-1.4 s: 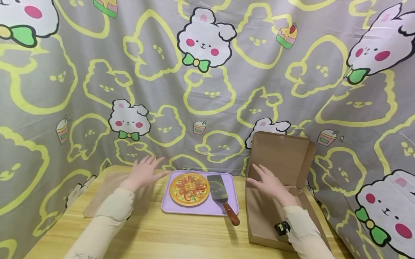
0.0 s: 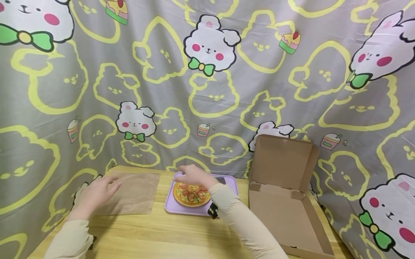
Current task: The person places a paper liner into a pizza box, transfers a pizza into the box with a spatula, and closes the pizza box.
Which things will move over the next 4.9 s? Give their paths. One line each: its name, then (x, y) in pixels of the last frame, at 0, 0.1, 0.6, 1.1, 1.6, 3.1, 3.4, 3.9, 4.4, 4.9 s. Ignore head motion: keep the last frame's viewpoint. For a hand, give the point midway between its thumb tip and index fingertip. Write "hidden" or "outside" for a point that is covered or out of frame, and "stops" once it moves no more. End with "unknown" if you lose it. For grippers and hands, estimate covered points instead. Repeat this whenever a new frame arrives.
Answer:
brown paper liner: (130, 193) (130, 193) (130, 193) (130, 193) (125, 193) (131, 183) (138, 176) (155, 161) (181, 151) (208, 150)
left hand: (118, 181) (115, 182) (102, 188) (94, 192) (90, 203) (96, 200) (106, 190) (123, 173) (150, 163) (177, 164)
right hand: (174, 175) (167, 177) (153, 185) (150, 192) (150, 195) (150, 196) (159, 188) (175, 174) (202, 164) (229, 162)

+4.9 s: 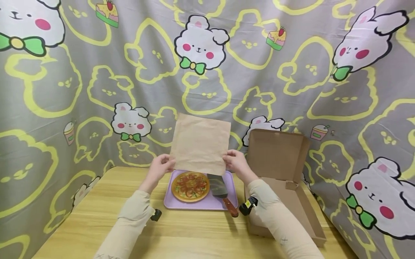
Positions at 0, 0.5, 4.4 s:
brown paper liner: (200, 144) (218, 147) (277, 210)
left hand: (173, 161) (191, 164) (256, 209)
right hand: (224, 157) (241, 160) (306, 210)

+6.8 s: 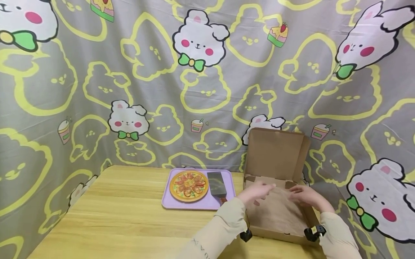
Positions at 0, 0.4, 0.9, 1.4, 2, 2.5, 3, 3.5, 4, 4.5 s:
left hand: (275, 189) (273, 176) (271, 178) (262, 175) (261, 172) (264, 170) (262, 167) (249, 164) (224, 171) (206, 176)
right hand: (291, 195) (293, 204) (288, 218) unknown

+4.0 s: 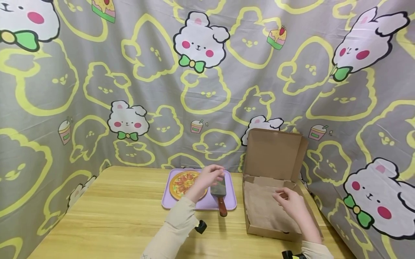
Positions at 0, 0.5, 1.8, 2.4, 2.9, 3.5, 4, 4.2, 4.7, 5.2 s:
metal spatula with wooden handle: (219, 192) (219, 192) (218, 189) (219, 190) (220, 189) (217, 180) (214, 175) (214, 176) (206, 175) (203, 170)
left hand: (224, 171) (206, 176) (179, 174) (180, 175) (183, 173) (193, 173) (210, 185) (211, 186) (207, 184) (204, 181)
right hand: (275, 194) (254, 193) (220, 211) (227, 211) (231, 210) (230, 205) (228, 202) (226, 203) (222, 203) (222, 200)

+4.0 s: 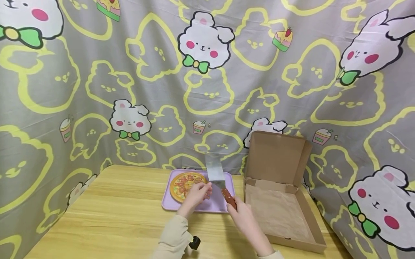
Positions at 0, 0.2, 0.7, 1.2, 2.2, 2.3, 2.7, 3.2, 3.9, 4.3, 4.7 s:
metal spatula with wooden handle: (218, 181) (216, 181) (208, 179) (205, 174) (209, 171) (210, 170) (221, 168) (229, 167) (236, 169) (233, 172) (231, 175)
left hand: (211, 188) (212, 188) (208, 186) (205, 183) (209, 185) (209, 185) (196, 174) (175, 170) (166, 184) (164, 190) (163, 196)
right hand: (229, 205) (227, 206) (223, 206) (223, 203) (225, 202) (226, 201) (234, 198) (243, 195) (254, 197) (251, 199) (252, 200)

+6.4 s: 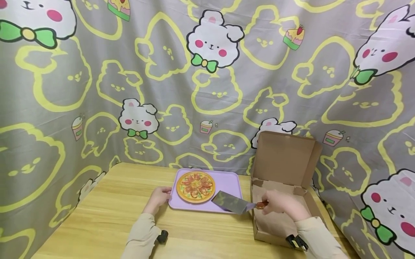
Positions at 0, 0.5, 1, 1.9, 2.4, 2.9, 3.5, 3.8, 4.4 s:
metal spatula with wooden handle: (237, 205) (235, 201) (231, 197) (228, 195) (228, 196) (227, 192) (229, 196) (227, 194) (223, 193)
right hand: (267, 214) (261, 205) (257, 199) (255, 195) (254, 198) (252, 188) (254, 197) (253, 192) (245, 196)

